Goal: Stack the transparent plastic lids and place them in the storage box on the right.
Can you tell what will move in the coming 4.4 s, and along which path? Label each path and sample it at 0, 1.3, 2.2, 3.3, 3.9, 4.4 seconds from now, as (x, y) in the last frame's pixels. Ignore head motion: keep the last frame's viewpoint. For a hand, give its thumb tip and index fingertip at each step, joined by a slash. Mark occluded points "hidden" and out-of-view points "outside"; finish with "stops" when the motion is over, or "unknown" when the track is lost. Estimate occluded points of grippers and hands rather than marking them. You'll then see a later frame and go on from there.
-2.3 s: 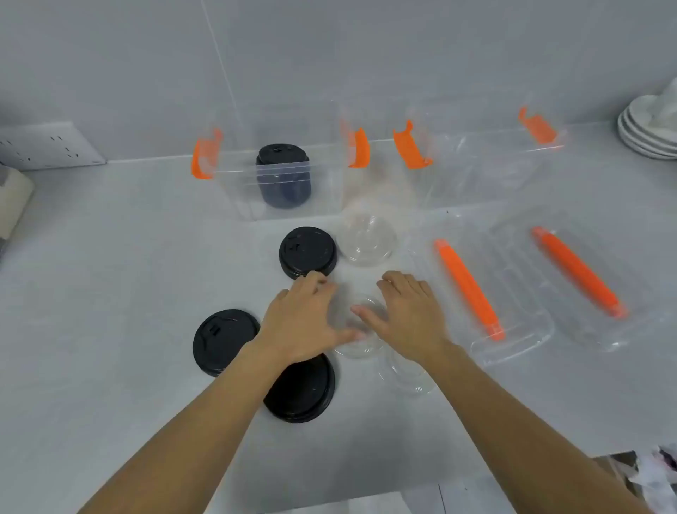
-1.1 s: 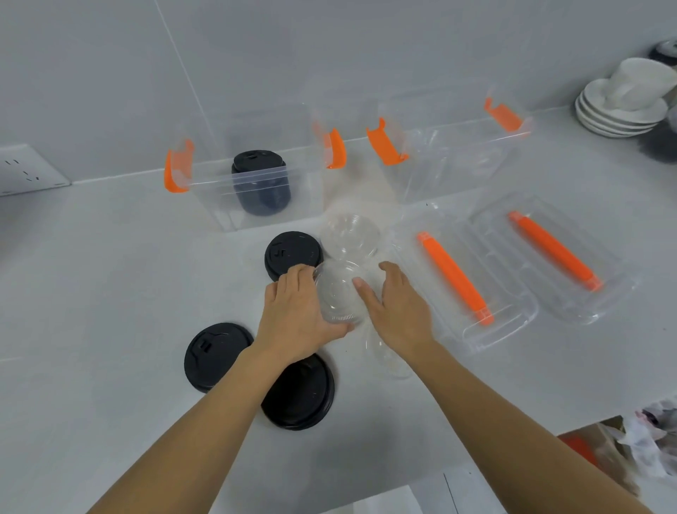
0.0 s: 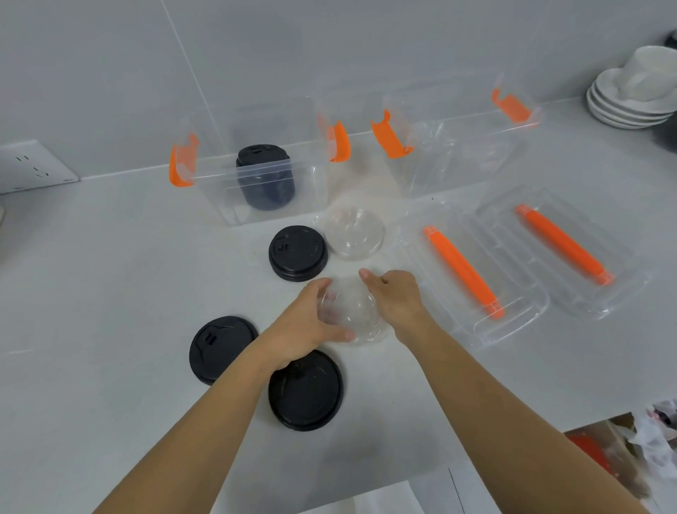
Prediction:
transparent round cup lid: (351, 308) (357, 250) (352, 225) (346, 235) (333, 227) (323, 196)
transparent round cup lid: (357, 318) (360, 233) (366, 189) (357, 200) (347, 187) (337, 139)
transparent round cup lid: (354, 232) (354, 232) (354, 232) (349, 238) (335, 230) (324, 200)
left hand: (355, 333)/(337, 280) (335, 244)/(330, 236) (369, 237)/(334, 220) (353, 246)/(320, 223) (326, 218)/(311, 215) (311, 189)/(301, 178)
right hand: (361, 267)/(383, 295) (365, 224)/(364, 224) (356, 203)/(375, 214) (352, 211)/(350, 215) (340, 204)/(330, 191) (332, 169)/(324, 154)

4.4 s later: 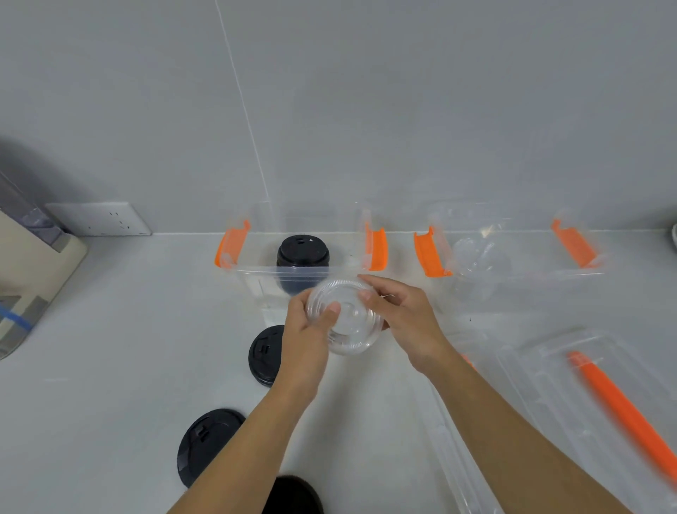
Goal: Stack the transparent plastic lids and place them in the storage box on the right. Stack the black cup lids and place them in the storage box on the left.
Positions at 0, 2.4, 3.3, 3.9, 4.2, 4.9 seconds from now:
transparent round cup lid: (345, 315) (484, 262) (504, 249) hidden hidden hidden
transparent round cup lid: (345, 318) (486, 264) hidden hidden hidden hidden
transparent round cup lid: (345, 320) (491, 263) hidden hidden hidden hidden
left hand: (336, 303)/(328, 290) (475, 241)/(465, 241) (499, 189)/(475, 163) (341, 310)/(297, 235) (221, 410)/(186, 329) outside/(251, 449)
right hand: (358, 290)/(353, 275) (492, 237)/(496, 247) (512, 195)/(536, 164) (352, 319)/(392, 221) (239, 421)/(276, 315) (253, 491)/(296, 437)

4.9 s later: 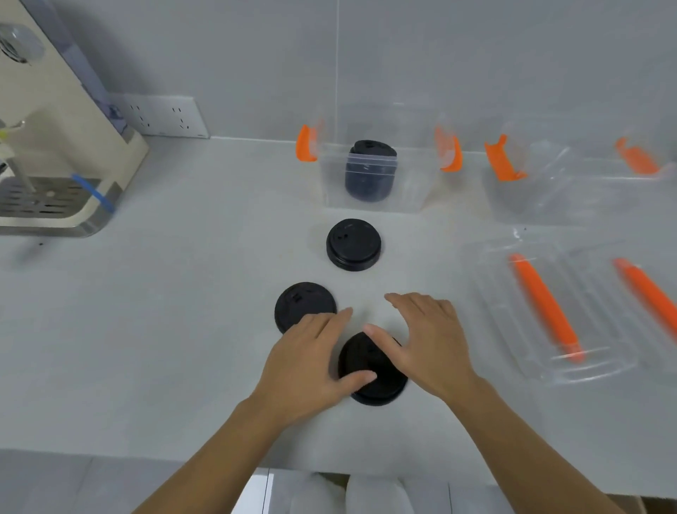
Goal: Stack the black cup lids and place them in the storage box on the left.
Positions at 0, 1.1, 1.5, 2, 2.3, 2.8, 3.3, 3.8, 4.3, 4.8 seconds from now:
black cup lid: (373, 368) (360, 337) (312, 304) (307, 307) (305, 307) (313, 291) (339, 266) (352, 225) (352, 238) (355, 240)
black cup lid: (305, 308) (305, 308) (307, 312) (310, 315) (309, 315) (315, 299) (340, 276) (352, 236) (353, 247) (355, 250)
left hand: (377, 371)/(353, 302) (372, 366)/(341, 300) (331, 328)/(301, 283) (325, 330)/(270, 283) (330, 331)/(264, 281) (336, 318)/(276, 264) (325, 253)/(321, 246) (338, 206)/(329, 207) (342, 217)/(332, 220) (345, 224)/(337, 234)
right hand: (367, 323)/(387, 299) (353, 322)/(363, 307) (303, 288)/(308, 276) (298, 294)/(304, 278) (297, 298)/(299, 265) (304, 284)/(309, 269) (335, 253)/(343, 240) (349, 209)/(354, 208) (350, 221)/(357, 227) (351, 222)/(360, 229)

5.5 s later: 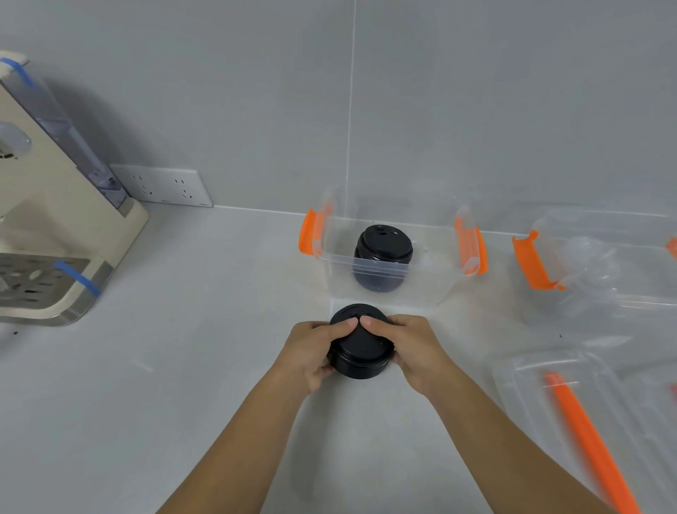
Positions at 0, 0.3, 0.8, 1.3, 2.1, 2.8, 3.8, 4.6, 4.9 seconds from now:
black cup lid: (361, 337) (356, 316) (395, 205) (403, 193) (387, 224) stops
black cup lid: (361, 343) (356, 323) (394, 213) (402, 200) (387, 231) hidden hidden hidden hidden
black cup lid: (361, 351) (356, 332) (397, 221) (404, 203) (387, 232) hidden hidden hidden hidden
left hand: (358, 323)/(355, 328) (353, 297)/(336, 295) (390, 186)/(372, 188) (402, 175)/(392, 186) (385, 210)/(375, 222) (369, 230)/(374, 228) (382, 198)/(371, 197) (400, 164)/(364, 89) (456, 200)/(417, 104)
right hand: (360, 323)/(361, 325) (358, 299)/(360, 299) (399, 186)/(401, 195) (403, 178)/(406, 192) (385, 213)/(394, 227) (383, 218)/(391, 228) (401, 195)/(415, 200) (423, 185)/(499, 84) (476, 231)/(590, 108)

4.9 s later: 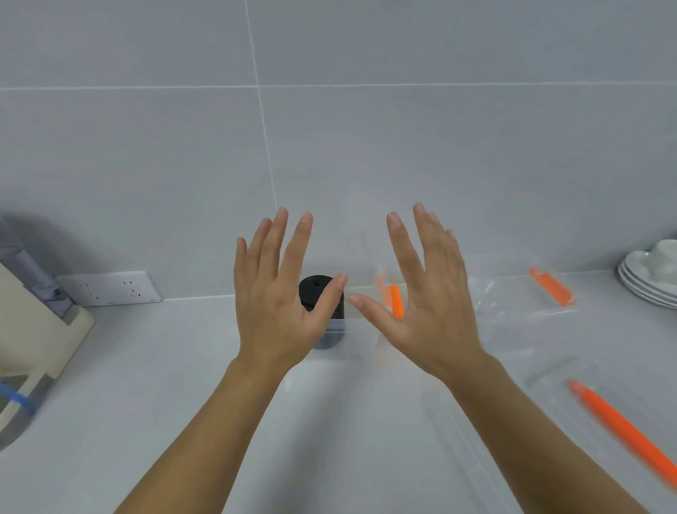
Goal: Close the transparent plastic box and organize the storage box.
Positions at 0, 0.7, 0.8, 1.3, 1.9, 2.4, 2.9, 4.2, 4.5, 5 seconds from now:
clear box lid with orange handle: (626, 432) (626, 432) (626, 432) (626, 432) (626, 432) (623, 436) (671, 417) (539, 254) (517, 249) (495, 270)
left hand: (339, 268)/(302, 212) (570, 318)/(514, 256) (616, 327)/(558, 264) outside/(628, 308) (604, 385)/(564, 346) (592, 380)/(552, 357) (599, 364)/(577, 351) (471, 240)/(455, 237) (463, 240)/(448, 235) (445, 263)/(428, 267)
right hand: (350, 286)/(392, 208) (628, 332)/outside outside outside outside (670, 458)/outside outside (580, 233)/(601, 217) (549, 231)/(564, 220) (525, 250)/(541, 246)

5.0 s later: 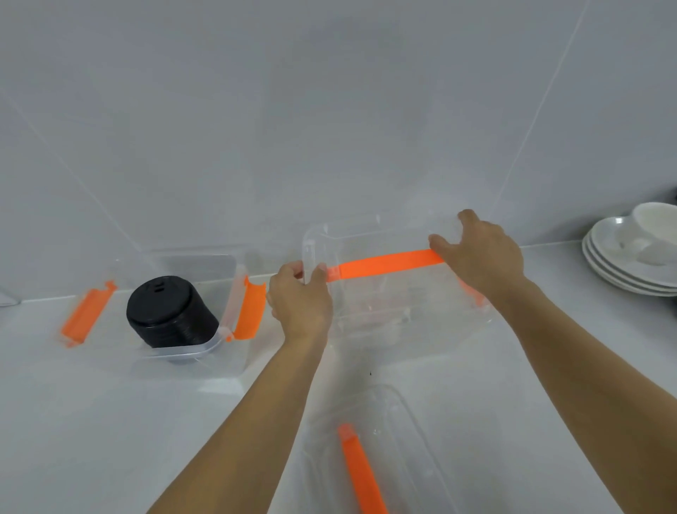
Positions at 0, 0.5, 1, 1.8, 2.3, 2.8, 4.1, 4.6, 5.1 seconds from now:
clear box lid with orange handle: (386, 264) (388, 273) (389, 275) stops
clear box lid with orange handle: (362, 468) (362, 468) (362, 468) (362, 468) (362, 468) (362, 468) (362, 468) (362, 468) (375, 474)
left hand: (317, 258)/(305, 261) (322, 269)/(319, 270) (319, 271)/(314, 275) (319, 268)/(312, 282) (322, 287)/(315, 290) (330, 280)/(312, 266) (300, 306)/(248, 256) (311, 433)/(265, 375) (328, 445)/(297, 398)
right hand: (434, 233)/(461, 225) (434, 246)/(459, 251) (433, 247)/(454, 242) (445, 243)/(459, 241) (465, 265)/(456, 270) (450, 270)/(461, 276) (455, 301)/(501, 214) (425, 479)/(465, 380) outside/(417, 494)

